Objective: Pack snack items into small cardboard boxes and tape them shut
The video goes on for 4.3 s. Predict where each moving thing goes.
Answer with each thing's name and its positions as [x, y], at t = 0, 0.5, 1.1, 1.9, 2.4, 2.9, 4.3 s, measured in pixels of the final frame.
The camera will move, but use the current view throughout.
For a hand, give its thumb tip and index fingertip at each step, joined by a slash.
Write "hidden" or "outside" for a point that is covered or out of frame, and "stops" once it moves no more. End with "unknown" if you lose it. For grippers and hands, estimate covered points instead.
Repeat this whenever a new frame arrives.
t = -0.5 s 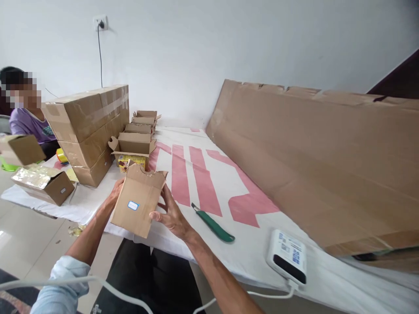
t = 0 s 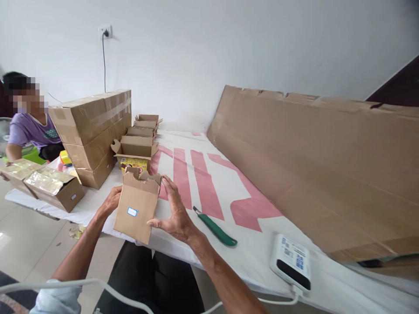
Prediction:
small open cardboard box with a label: [137, 204] [149, 200] [152, 201] [169, 215] [183, 225] [138, 177] [136, 161]
green utility knife: [216, 229] [216, 229] [216, 229] [216, 229] [216, 229] [216, 229] [213, 215]
left hand: [134, 194]/[130, 200] [131, 201]/[132, 190] [136, 216]/[145, 205] [155, 235]/[154, 210] [161, 231]/[149, 199] [129, 194]/[115, 184] [136, 173]/[131, 176]
right hand: [144, 223]/[162, 177] [149, 220]/[164, 176] [150, 218]/[166, 178] [191, 220]/[195, 202] [211, 237]/[202, 236] unknown

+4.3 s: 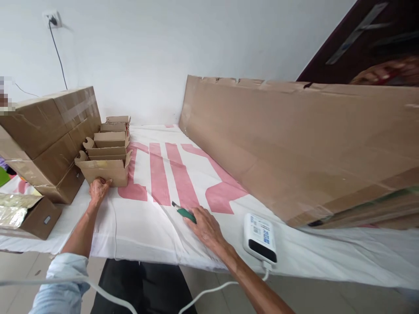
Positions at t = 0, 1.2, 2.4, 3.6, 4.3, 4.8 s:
small open cardboard box with a label: [105, 170] [100, 178] stops
small cardboard box with shiny taped flaps: [27, 215] [27, 215] [24, 216] [35, 217] [82, 223] [117, 227]
green utility knife: [187, 215] [179, 223] [184, 219] [180, 222] [179, 220] [167, 227]
left hand: [110, 180]/[106, 184] [108, 215]/[108, 225] [31, 216]/[30, 211] [7, 208]/[3, 207] [51, 223]/[44, 213] [82, 233]/[82, 220]
right hand: [186, 217]/[187, 215] [186, 214]/[188, 214] [185, 210]/[186, 210] [185, 213]/[187, 213] [186, 212]/[187, 213] [174, 210]/[176, 211]

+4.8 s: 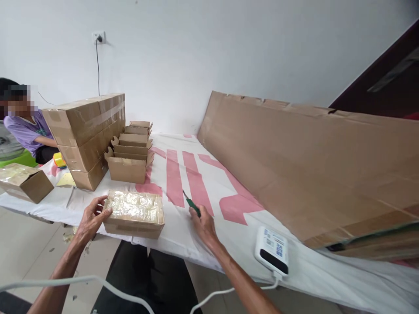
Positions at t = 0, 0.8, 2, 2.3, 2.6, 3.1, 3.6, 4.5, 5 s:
small cardboard box with shiny taped flaps: [134, 214] [146, 215] [147, 214] [147, 215] [147, 215] [148, 212] [150, 211] stops
green utility knife: [193, 206] [176, 205] [161, 208] [151, 209] [150, 209] [139, 204] [148, 200] [158, 202] [169, 203]
left hand: [112, 207]/[109, 199] [119, 211]/[120, 204] [126, 222]/[129, 203] [125, 223]/[130, 204] [126, 222]/[130, 205] [124, 218]/[130, 201] [123, 214]/[129, 201] [126, 214]/[133, 208] [125, 213]/[134, 205]
right hand: [190, 207]/[191, 210] [173, 208]/[172, 207] [158, 209]/[150, 203] [149, 211]/[143, 211] [149, 210]/[146, 213] [143, 204]/[147, 206] [152, 201]/[155, 202] [161, 204]/[162, 204] [176, 204]/[178, 205]

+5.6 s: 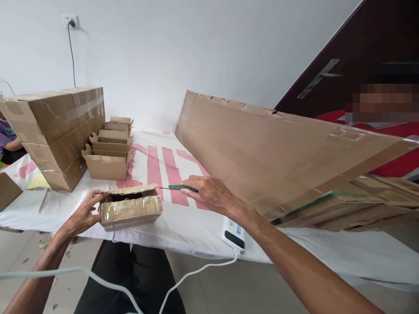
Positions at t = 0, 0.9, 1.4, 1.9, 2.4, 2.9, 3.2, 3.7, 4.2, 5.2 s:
green utility knife: [174, 195] [178, 212] stops
left hand: [105, 213]/[113, 197] [109, 201]/[111, 185] [115, 184]/[111, 187] [112, 184]/[110, 185] [119, 176]/[115, 184] [118, 175]/[116, 180] [125, 174]/[124, 179] [119, 174]/[118, 179] [115, 175]/[114, 179] unknown

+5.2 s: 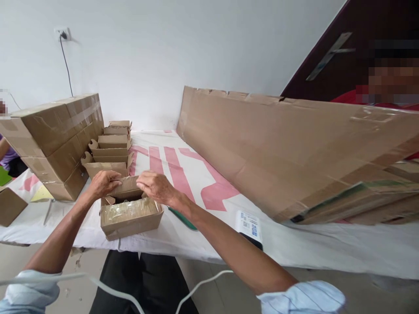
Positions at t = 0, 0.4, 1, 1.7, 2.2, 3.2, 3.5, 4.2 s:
right hand: [138, 184]/[137, 188] [143, 209]/[142, 213] [123, 214]/[122, 215] [143, 210]/[141, 206] [123, 215]/[125, 215] [150, 207]/[158, 217] [149, 204]/[164, 212] [148, 203]/[153, 213]

